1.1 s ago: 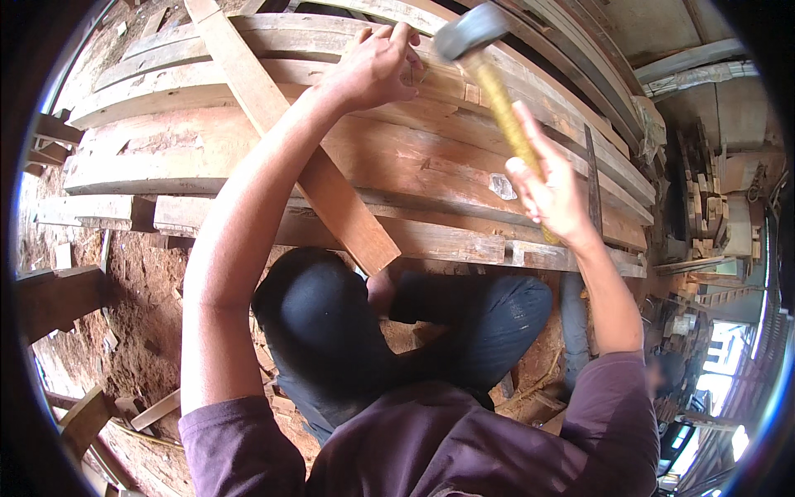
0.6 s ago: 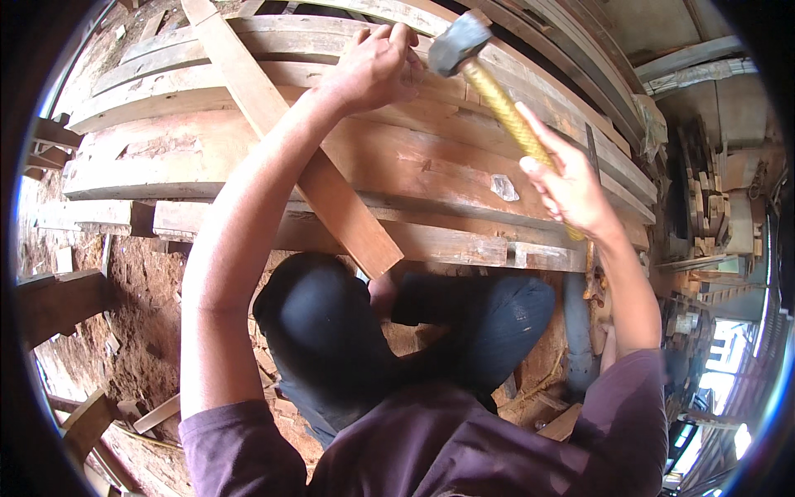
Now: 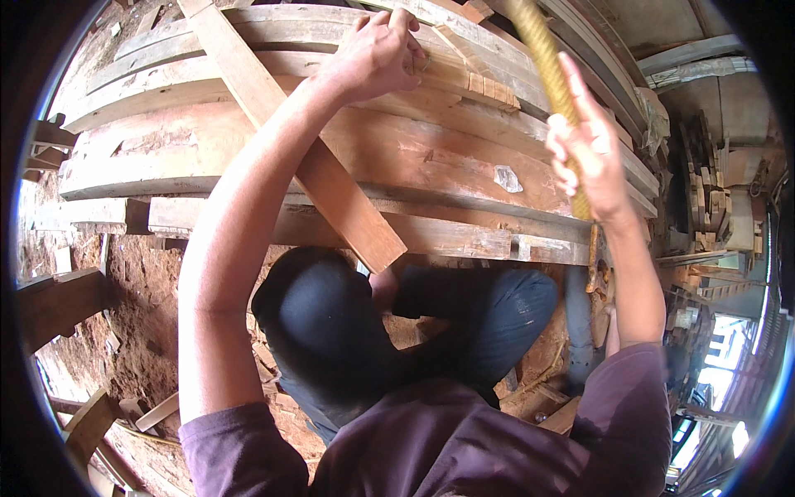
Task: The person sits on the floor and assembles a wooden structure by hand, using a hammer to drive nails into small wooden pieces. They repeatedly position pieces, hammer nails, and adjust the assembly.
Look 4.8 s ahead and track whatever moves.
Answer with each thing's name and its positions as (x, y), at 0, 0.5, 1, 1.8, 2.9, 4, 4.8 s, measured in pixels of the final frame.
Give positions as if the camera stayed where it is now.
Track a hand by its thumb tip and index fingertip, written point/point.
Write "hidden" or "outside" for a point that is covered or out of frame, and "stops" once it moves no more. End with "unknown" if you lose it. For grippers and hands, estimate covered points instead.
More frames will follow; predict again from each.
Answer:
hammer with yellow handle: (553, 81) (517, 103) (504, 106) (540, 117) (546, 129) stops
left hand: (412, 75)/(414, 31) (411, 74)/(409, 33) (410, 77)/(410, 37) (408, 80)/(416, 36) (409, 77)/(410, 31) (413, 86)/(417, 55) (406, 84)/(414, 64)
right hand: (551, 121)/(558, 61) (521, 146)/(529, 88) (517, 157)/(515, 101) (541, 147)/(555, 119) (416, 71)/(421, 67) (418, 79)/(426, 67) (408, 69)/(412, 64)

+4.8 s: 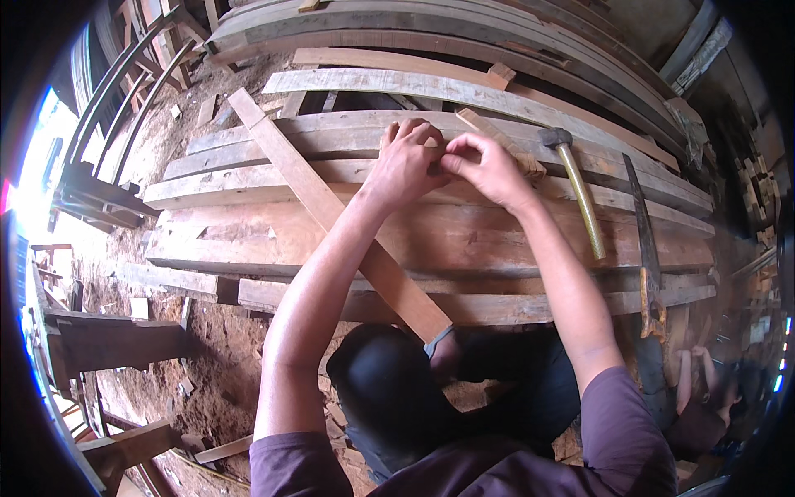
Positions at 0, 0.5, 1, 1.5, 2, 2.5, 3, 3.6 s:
right hand: (442, 161)/(446, 153) (450, 173)/(450, 154) (448, 164)/(454, 159) (449, 163)/(452, 158) (451, 164)/(452, 157) (455, 165)/(453, 149) (458, 171)/(454, 163) (459, 172)/(453, 164)

